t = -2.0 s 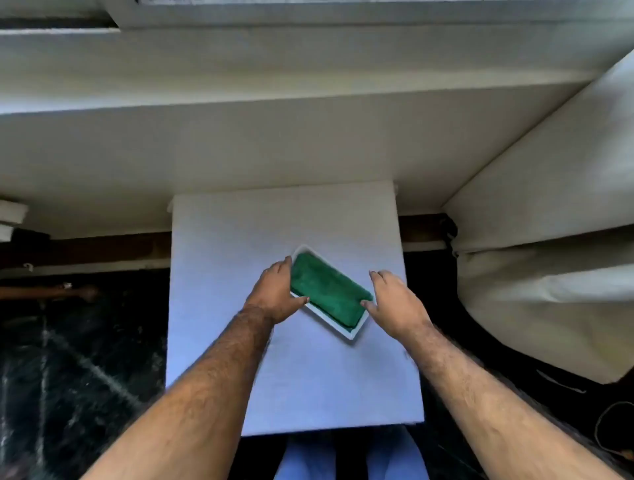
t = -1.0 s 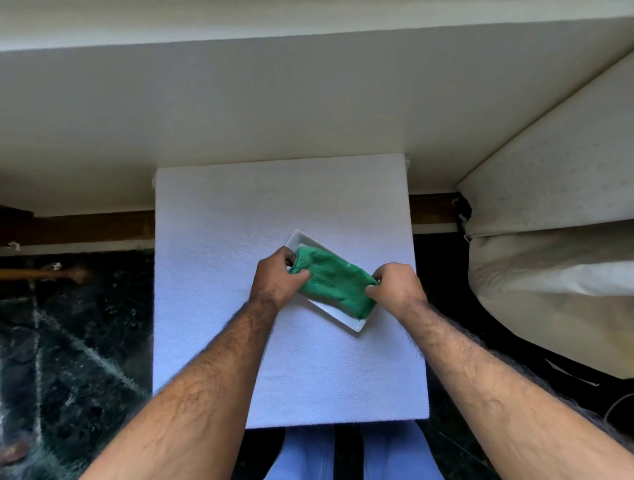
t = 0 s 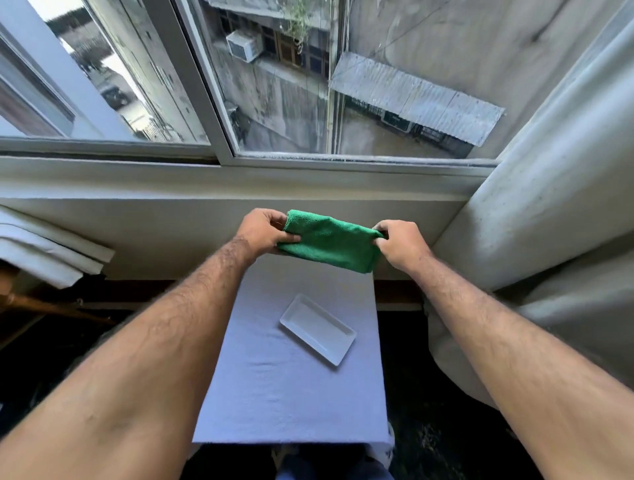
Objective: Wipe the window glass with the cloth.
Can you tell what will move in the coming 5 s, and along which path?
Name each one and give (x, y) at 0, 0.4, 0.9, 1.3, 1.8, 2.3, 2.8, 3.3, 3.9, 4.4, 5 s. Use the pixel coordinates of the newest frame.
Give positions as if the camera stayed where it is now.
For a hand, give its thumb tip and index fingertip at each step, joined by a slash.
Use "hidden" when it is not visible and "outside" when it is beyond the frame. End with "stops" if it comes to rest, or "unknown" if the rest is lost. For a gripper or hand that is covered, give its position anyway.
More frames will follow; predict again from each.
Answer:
folded green cloth: (332, 240) (345, 147) outside hidden hidden hidden hidden hidden hidden hidden hidden
left hand: (297, 245)/(295, 231) (297, 150)/(281, 129) outside unknown
right hand: (378, 239)/(372, 235) (416, 141)/(404, 134) outside unknown

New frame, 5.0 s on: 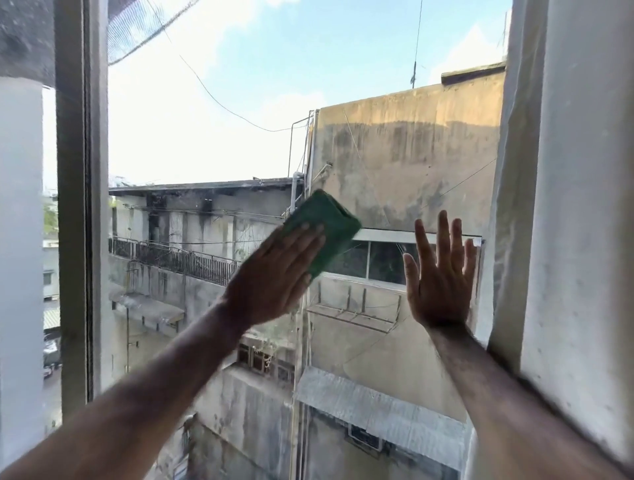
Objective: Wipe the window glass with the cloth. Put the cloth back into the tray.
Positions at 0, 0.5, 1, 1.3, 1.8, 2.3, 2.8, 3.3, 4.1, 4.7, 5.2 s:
folded green cloth: (304, 242) (299, 324) (358, 247) (219, 291) (337, 239) (185, 160) (252, 270) (258, 276) (276, 276) (238, 447) outside
left hand: (307, 269)/(314, 232) (307, 353)/(315, 313) (373, 273)/(378, 232) (240, 305)/(220, 271) (358, 266)/(358, 227) (210, 162)/(178, 137) (278, 287)/(261, 251) (244, 230)/(263, 202) (241, 244)/(227, 228) (164, 448)/(169, 443) outside
right hand: (412, 250)/(427, 217) (411, 251)/(426, 217) (416, 251)/(428, 217) (415, 251)/(427, 217) (419, 251)/(429, 217) (416, 252)/(428, 219) (417, 251)/(428, 217) (416, 252)/(428, 218) (288, 312)/(299, 298) (286, 438)/(287, 439) outside

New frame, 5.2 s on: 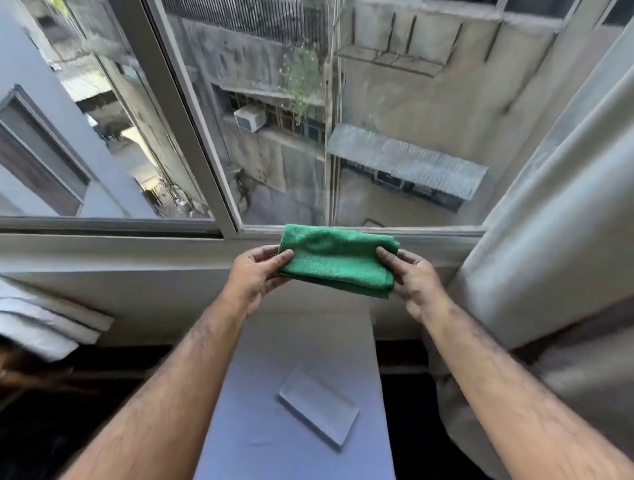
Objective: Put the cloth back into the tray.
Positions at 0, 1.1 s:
folded green cloth: (338, 259) (320, 405)
left hand: (290, 256)/(289, 252) (294, 388)/(290, 383)
right hand: (375, 255)/(376, 253) (341, 415)/(354, 425)

